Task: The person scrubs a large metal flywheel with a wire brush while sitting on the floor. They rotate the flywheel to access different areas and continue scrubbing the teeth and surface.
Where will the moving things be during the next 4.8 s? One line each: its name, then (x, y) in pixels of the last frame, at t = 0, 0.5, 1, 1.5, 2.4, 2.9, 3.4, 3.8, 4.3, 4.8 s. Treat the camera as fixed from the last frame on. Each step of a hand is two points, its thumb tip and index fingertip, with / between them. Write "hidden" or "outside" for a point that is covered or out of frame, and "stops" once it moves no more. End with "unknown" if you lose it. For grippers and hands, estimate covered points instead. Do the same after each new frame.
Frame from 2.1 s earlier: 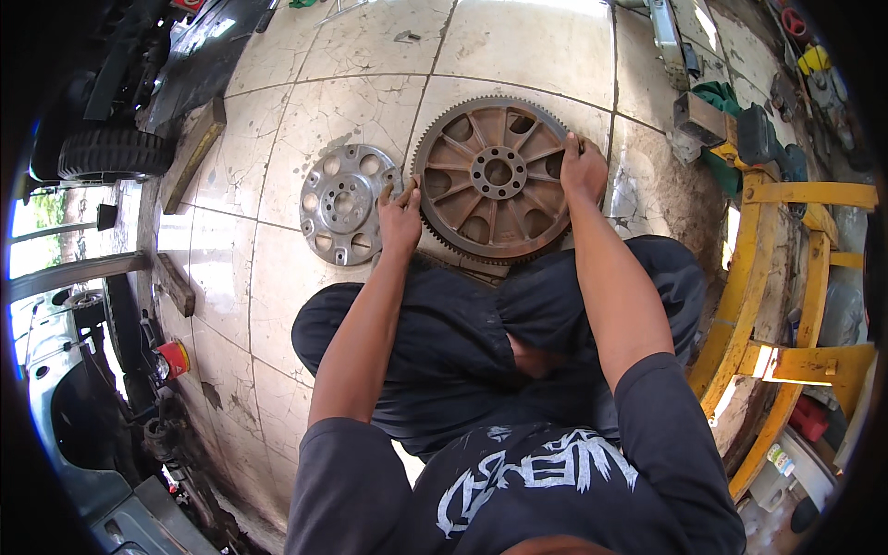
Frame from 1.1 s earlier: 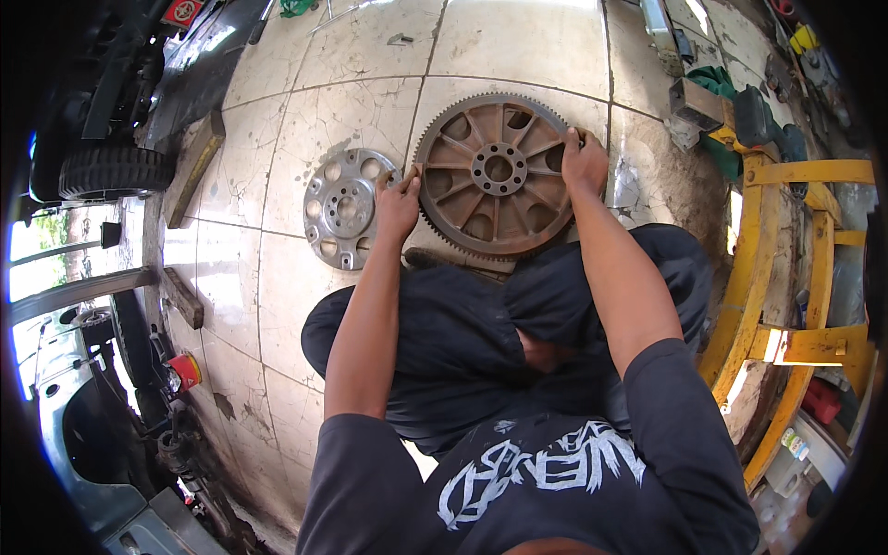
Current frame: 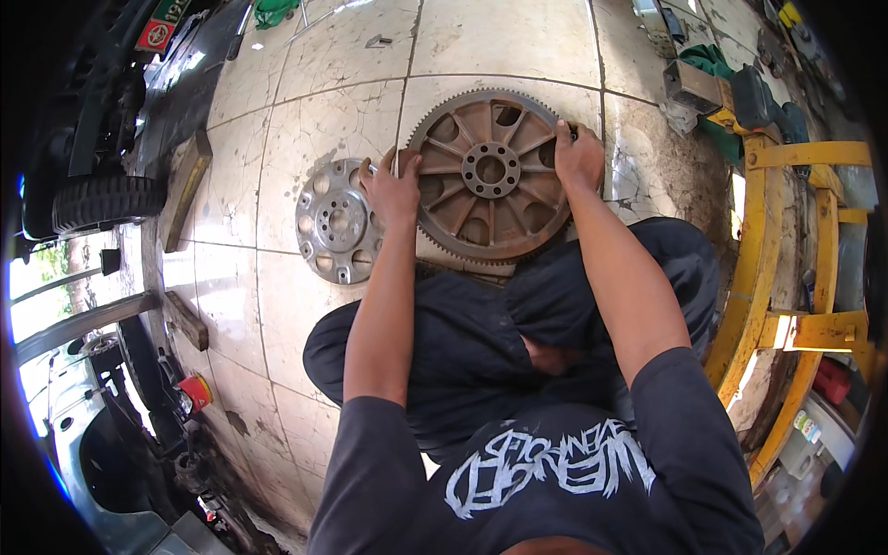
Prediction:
small piece of brown sandpaper: (407, 160) (407, 159) (402, 150) (414, 142) (411, 143) (391, 158) (394, 165) (387, 164) (396, 151) (403, 157)
left hand: (417, 158)/(391, 149) (415, 155)/(396, 145) (409, 152)/(395, 140) (422, 147)/(409, 130) (422, 143)/(408, 127) (391, 154)/(384, 142) (390, 180)/(377, 159) (388, 175)/(379, 168) (400, 158)/(388, 157) (405, 163)/(394, 166)

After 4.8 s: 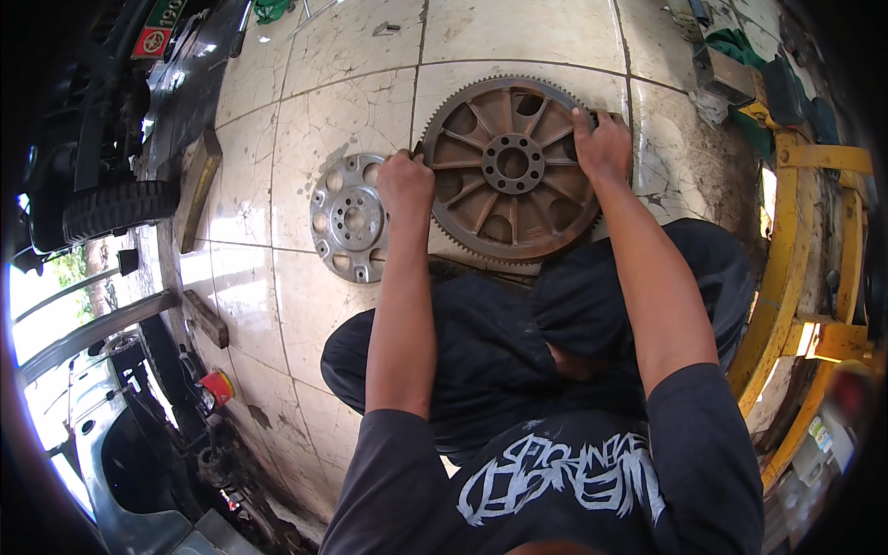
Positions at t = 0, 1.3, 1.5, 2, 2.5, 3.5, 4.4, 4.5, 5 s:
large rusty toothed flywheel: (512, 166) (512, 166) (512, 161) (517, 153) (504, 154) stops
small piece of brown sandpaper: (419, 150) (428, 214) (439, 226) (474, 243) (454, 235) (494, 177) (487, 163) stops
left hand: (422, 155)/(411, 158) (426, 194)/(408, 197) (437, 213)/(423, 217) (465, 226)/(448, 231) (440, 217)/(429, 221) (489, 166)/(487, 158) (458, 142)/(467, 143) (460, 141)/(467, 140) (474, 147)/(475, 146)
right hand: (576, 111)/(598, 112) (575, 113)/(596, 113) (574, 105)/(596, 107) (592, 110)/(601, 111) (592, 131)/(597, 136) (570, 112)/(571, 102) (491, 140)/(486, 133) (495, 141)/(487, 135) (484, 147)/(481, 136)

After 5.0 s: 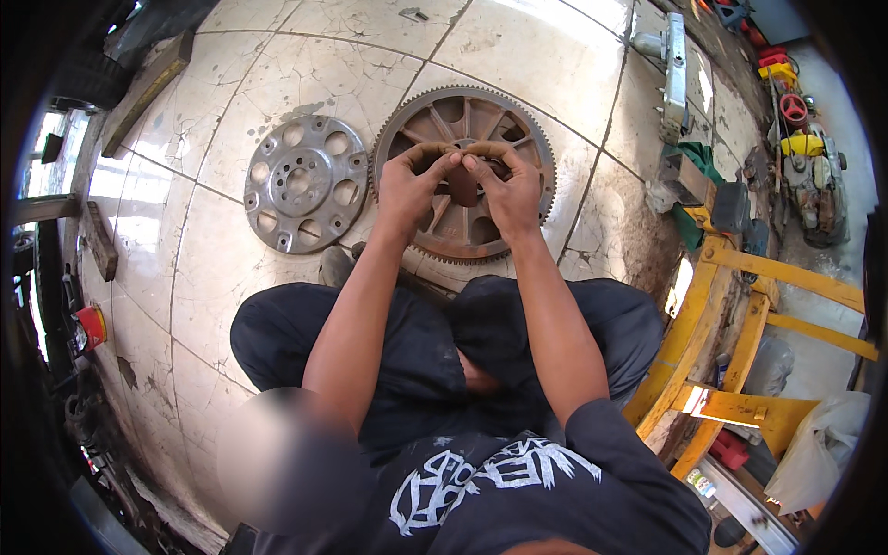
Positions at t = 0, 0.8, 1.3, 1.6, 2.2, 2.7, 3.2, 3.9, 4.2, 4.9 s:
small piece of brown sandpaper: (462, 180) (532, 156) (552, 181) (556, 170) (554, 180) (558, 170) (561, 161) (560, 156) (559, 180) (550, 181)
left hand: (458, 155)/(454, 155) (486, 180)/(476, 166) (500, 222)/(495, 176) (501, 235)/(499, 176) (510, 243)/(498, 177) (517, 262)/(501, 171) (514, 262)/(501, 170) (520, 261)/(502, 170) (525, 231)/(499, 169) (499, 202)/(499, 171)
right hand: (467, 159)/(467, 149) (543, 145)/(537, 136) (554, 185)/(559, 173) (554, 173)/(557, 164) (549, 182)/(558, 181) (553, 166)/(562, 171) (555, 162)/(565, 169) (556, 154)/(563, 159) (554, 175)/(564, 180) (547, 173)/(555, 175)

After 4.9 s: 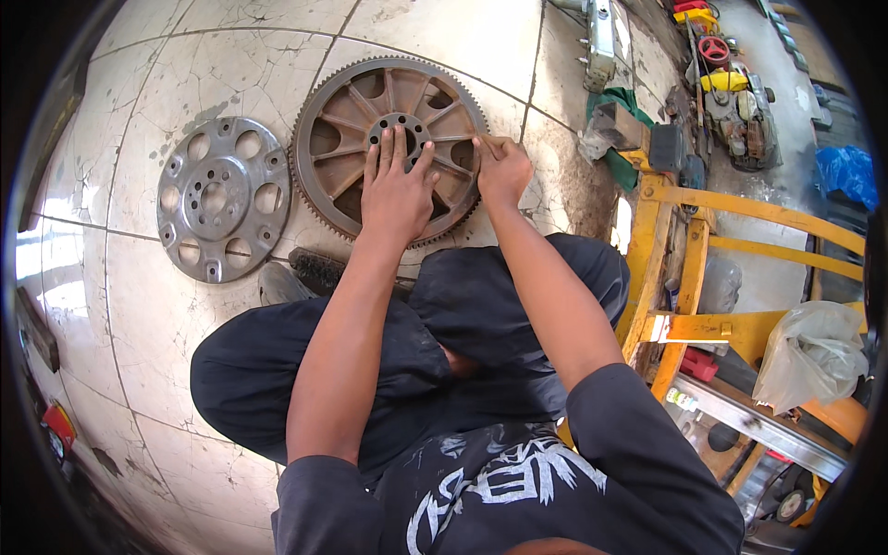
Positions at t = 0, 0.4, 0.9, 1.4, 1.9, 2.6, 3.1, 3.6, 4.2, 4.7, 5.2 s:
small piece of brown sandpaper: (480, 142) (491, 145) (483, 136) (485, 137) (480, 134) (485, 133) (480, 144) (482, 139) (483, 116) (480, 110) (469, 98)
right hand: (476, 134)/(484, 135) (485, 138)/(492, 140) (478, 133)/(486, 134) (477, 135)/(486, 136) (477, 134)/(485, 134) (480, 132)/(490, 135) (477, 138)/(487, 141) (478, 132)/(485, 135) (477, 113)/(483, 118) (472, 106)/(479, 110) (462, 96)/(474, 97)

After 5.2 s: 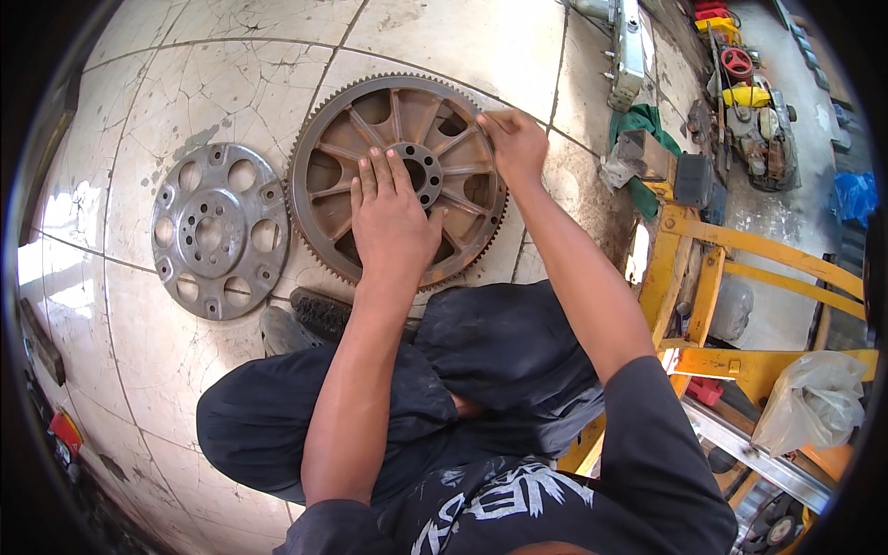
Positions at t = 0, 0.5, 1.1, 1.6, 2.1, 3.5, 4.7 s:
small piece of brown sandpaper: (484, 119) (482, 115) (455, 94) (457, 99) (452, 91) (467, 95) (497, 125)
left hand: (435, 208)/(386, 152) (437, 209)/(388, 152) (441, 215)/(404, 150) (446, 221)/(400, 151) unknown
right hand: (476, 118)/(490, 118) (473, 114)/(484, 111) (449, 101)/(461, 99) (453, 98)/(463, 98) (447, 92)/(457, 90) (458, 95)/(467, 99) (485, 123)/(493, 122)

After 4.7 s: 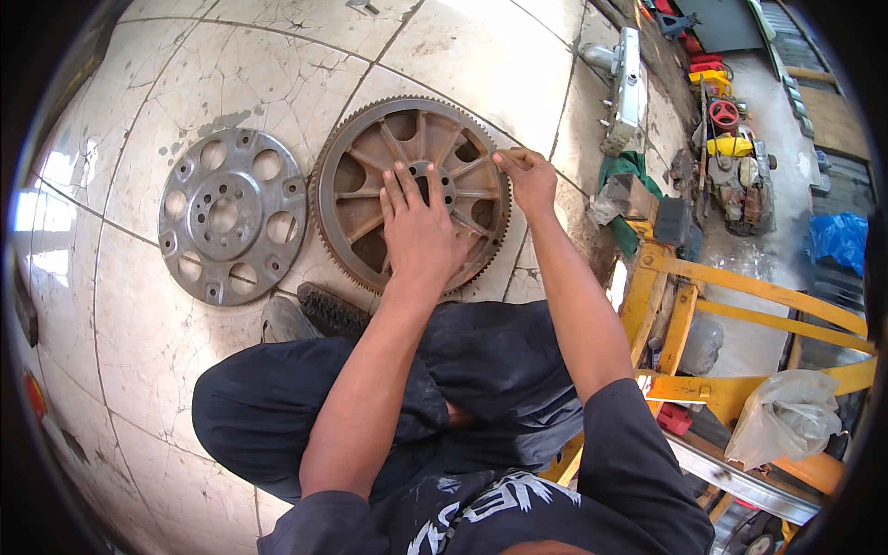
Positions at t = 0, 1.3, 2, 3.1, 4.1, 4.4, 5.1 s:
small piece of brown sandpaper: (501, 158) (491, 151) (463, 127) (479, 131) (440, 106) (393, 109) (361, 119)
left hand: (460, 230)/(424, 165) (446, 226)/(417, 169) (444, 225)/(415, 167) (449, 221)/(414, 163) (377, 166)/(340, 144) (335, 176)/(317, 174) (334, 179)/(322, 176)
right hand: (490, 155)/(497, 155) (483, 147)/(489, 151) (461, 128)/(470, 132) (468, 126)/(475, 129) (429, 105)/(439, 107) (389, 109)/(403, 111) (357, 118)/(377, 113)

